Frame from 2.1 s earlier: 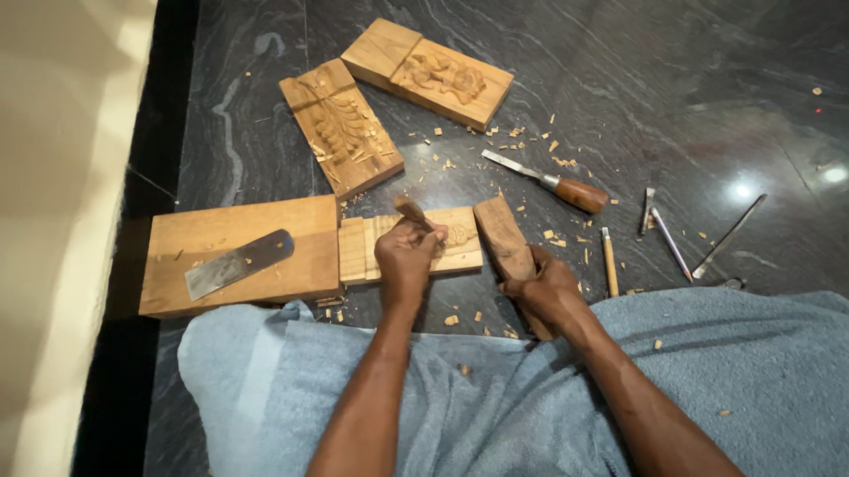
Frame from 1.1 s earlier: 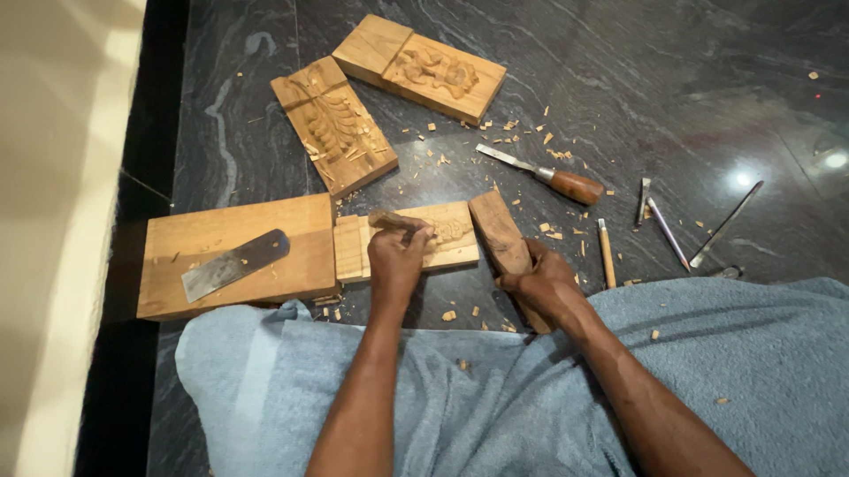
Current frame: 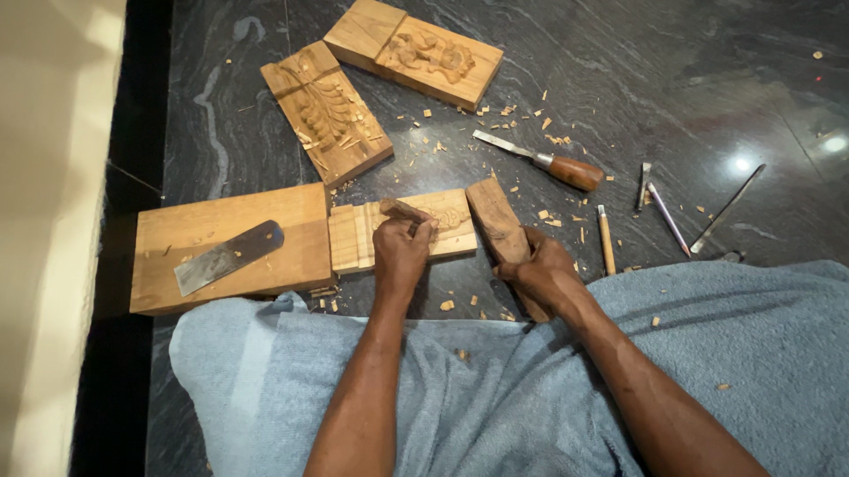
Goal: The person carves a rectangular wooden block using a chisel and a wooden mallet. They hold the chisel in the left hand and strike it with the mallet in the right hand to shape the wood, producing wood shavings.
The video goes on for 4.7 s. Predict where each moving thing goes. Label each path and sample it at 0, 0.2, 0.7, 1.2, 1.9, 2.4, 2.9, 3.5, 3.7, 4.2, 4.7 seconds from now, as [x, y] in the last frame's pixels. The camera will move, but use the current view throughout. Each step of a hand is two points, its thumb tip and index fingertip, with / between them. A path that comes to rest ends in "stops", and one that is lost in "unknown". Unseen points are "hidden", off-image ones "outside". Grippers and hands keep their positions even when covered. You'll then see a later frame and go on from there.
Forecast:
small chisel with a brown wooden handle: [413, 213] [413, 213] [412, 212] [413, 212] [421, 211] [423, 208] [428, 212] [432, 208] [436, 210] [423, 183] [444, 188]
dark wooden block mallet: [505, 241] [506, 239] [506, 240] [506, 240] [494, 167] [455, 155] [452, 179] [463, 179] [477, 180] [578, 200] [569, 206]
left hand: [433, 220]/[430, 223] [433, 220]/[431, 225] [432, 220]/[432, 224] [433, 219]/[432, 226] [437, 218]/[431, 221] [438, 220]/[434, 223] [437, 220]/[436, 209] [438, 220]/[438, 211] [438, 218]/[440, 208] [439, 205]/[437, 202] [449, 215]/[443, 208]
right hand: [498, 272]/[516, 231] [497, 271]/[516, 229] [495, 272]/[517, 230] [497, 273]/[519, 229] [516, 234]/[528, 152] [499, 204]/[471, 130] [495, 195]/[454, 148] [516, 202]/[479, 158] [529, 211]/[500, 151] [575, 259]/[599, 195] [567, 261]/[590, 200]

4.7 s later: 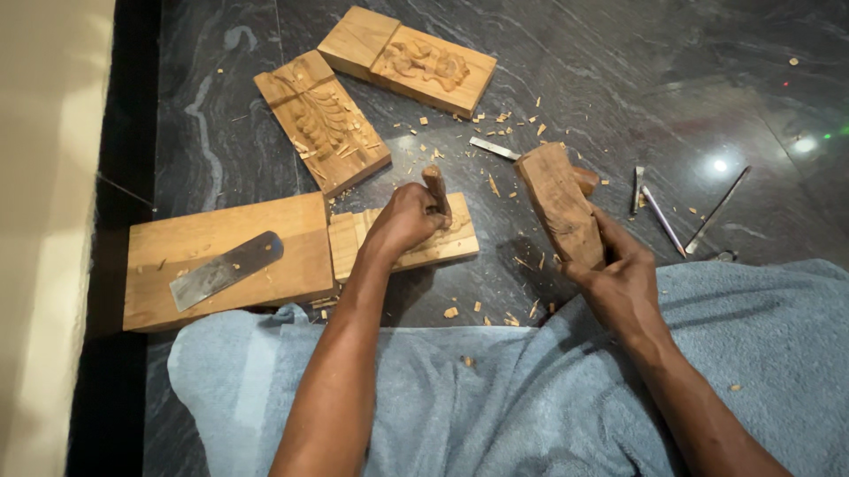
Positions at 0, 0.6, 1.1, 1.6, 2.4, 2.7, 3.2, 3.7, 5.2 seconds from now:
small chisel with a brown wooden handle: [439, 196] [440, 199] [442, 202] [443, 206] [421, 206] [433, 210] [437, 214] [438, 229] [419, 203]
dark wooden block mallet: [564, 212] [553, 213] [533, 192] [489, 187] [554, 180] [545, 183] [513, 198] [485, 217] [539, 177]
right hand: [564, 267]/[585, 207] [554, 270]/[580, 203] [550, 250]/[569, 174] [531, 232]/[513, 171] [558, 234]/[587, 162] [556, 236]/[580, 166] [536, 245]/[548, 178] [532, 250]/[512, 206] [544, 235]/[578, 164]

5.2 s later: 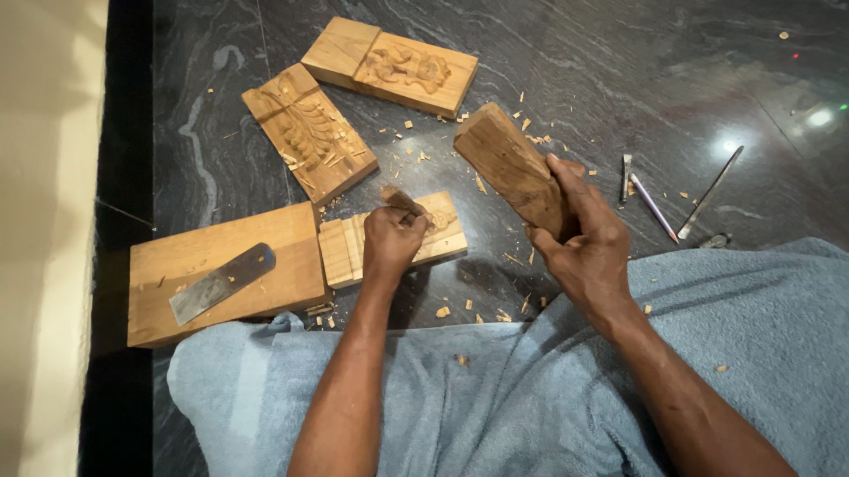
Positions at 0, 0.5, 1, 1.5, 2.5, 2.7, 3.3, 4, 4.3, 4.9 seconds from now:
small chisel with a brown wooden handle: [409, 205] [412, 203] [419, 204] [415, 201] [425, 198] [425, 200] [430, 213] [410, 207] [417, 205] [430, 208]
dark wooden block mallet: [517, 172] [518, 171] [461, 147] [434, 150] [446, 144] [450, 149] [468, 163] [529, 152] [522, 152] [472, 178]
right hand: [529, 230]/[555, 157] [531, 229]/[555, 155] [506, 188]/[490, 126] [484, 184]/[459, 122] [499, 180]/[466, 137] [500, 178]/[474, 125] [514, 199]/[493, 142] [543, 210]/[564, 135] [537, 212]/[561, 137] [519, 207]/[492, 163]

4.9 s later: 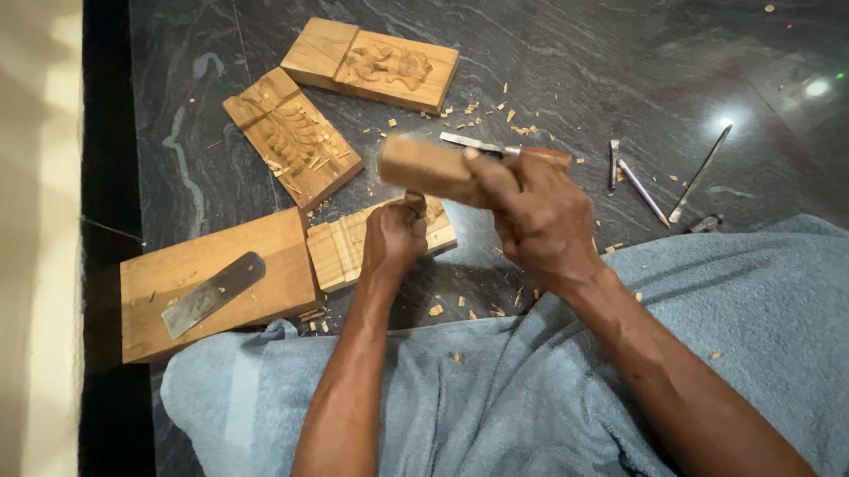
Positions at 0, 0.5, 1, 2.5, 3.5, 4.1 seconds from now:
small chisel with a brown wooden handle: [417, 207] [395, 206] [416, 208] [407, 203] [413, 193] [424, 214]
dark wooden block mallet: [451, 175] [483, 152] [449, 182] [451, 179] [501, 147] [448, 186]
right hand: [502, 202]/[469, 159] [518, 201]/[518, 132] [497, 212]/[473, 158] [495, 214]/[477, 160] [522, 205]/[535, 131] [499, 204]/[469, 168]

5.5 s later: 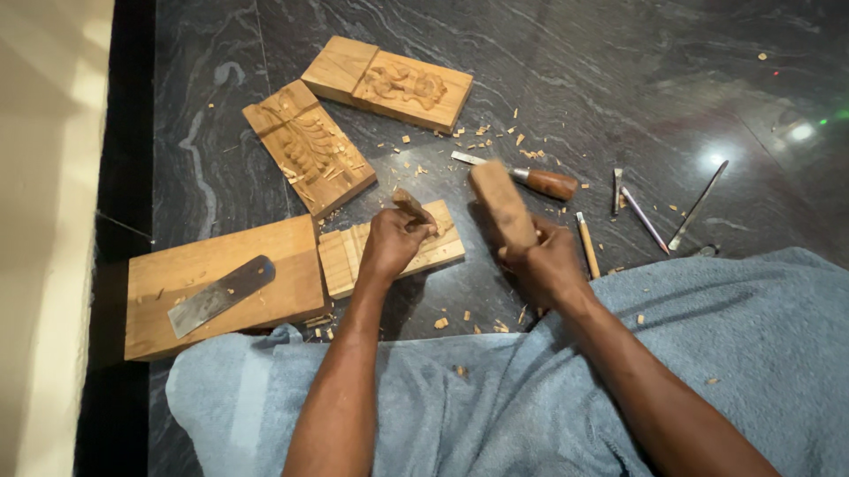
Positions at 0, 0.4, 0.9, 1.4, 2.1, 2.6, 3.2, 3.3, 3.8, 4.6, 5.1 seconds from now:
small chisel with a brown wooden handle: [417, 212] [426, 213] [430, 216] [404, 206] [440, 211] [390, 194] [398, 201] [398, 202] [383, 203] [336, 203] [318, 195]
dark wooden block mallet: [508, 219] [471, 175] [454, 182] [486, 167] [475, 173] [508, 170] [516, 167] [516, 167] [515, 215] [509, 229] [503, 230]
left hand: [432, 228]/[430, 224] [437, 232]/[432, 226] [433, 233]/[430, 229] [423, 224]/[423, 220] [441, 226]/[440, 221] [414, 204]/[415, 201] [415, 211]/[418, 205] [416, 213]/[420, 210] [401, 210]/[405, 208] [347, 192]/[366, 202] [332, 184]/[330, 176]
right hand: [502, 249]/[512, 217] [502, 222]/[505, 158] [498, 216]/[481, 170] [511, 222]/[521, 153] [510, 213]/[506, 157] [521, 225]/[538, 158] [526, 222]/[546, 156] [526, 223]/[546, 156] [513, 251]/[525, 209] [502, 263]/[524, 220] [508, 262]/[526, 225]

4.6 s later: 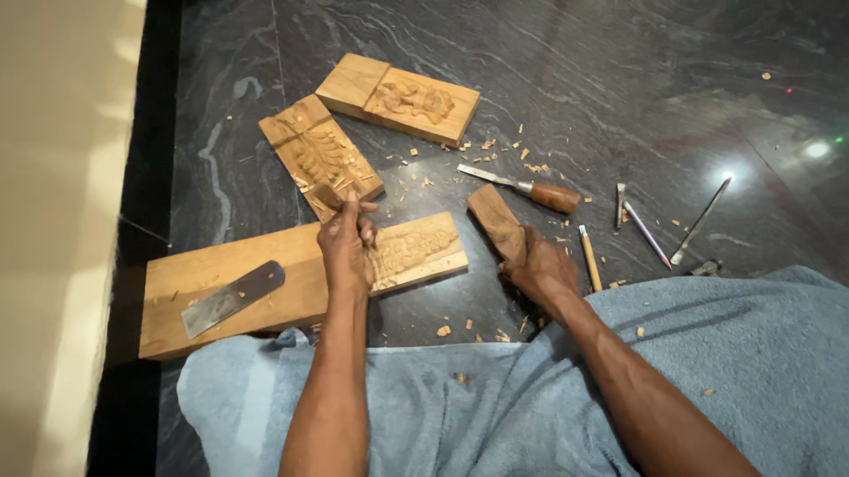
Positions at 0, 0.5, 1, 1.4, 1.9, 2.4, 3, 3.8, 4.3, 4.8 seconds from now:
small chisel with a brown wooden handle: [340, 207] [323, 198] [430, 219] [558, 270] [536, 254] [461, 238] [513, 216] [513, 189] [489, 230] [445, 212]
dark wooden block mallet: [507, 235] [501, 236] [481, 224] stops
pale partly carved wooden block: [395, 257] [395, 257] [395, 257] [395, 257] [395, 257] [395, 257] [395, 259] [422, 237] [386, 266] [400, 258]
left hand: [350, 196]/[369, 207] [336, 188]/[335, 180] [446, 226]/[444, 203] [550, 288]/[565, 251] [530, 272]/[539, 241] [475, 232]/[466, 223] [408, 300]/[389, 221] [447, 259]/[408, 206] [413, 239]/[325, 257] [466, 270]/[433, 274]
right hand: [500, 268]/[522, 227] [506, 268]/[524, 231] [506, 268]/[524, 238] [506, 261]/[516, 237] [510, 256]/[514, 237] [470, 266]/[475, 252] [507, 237]/[505, 237] [510, 223]/[497, 221] [488, 243]/[475, 247] [450, 225]/[446, 226]

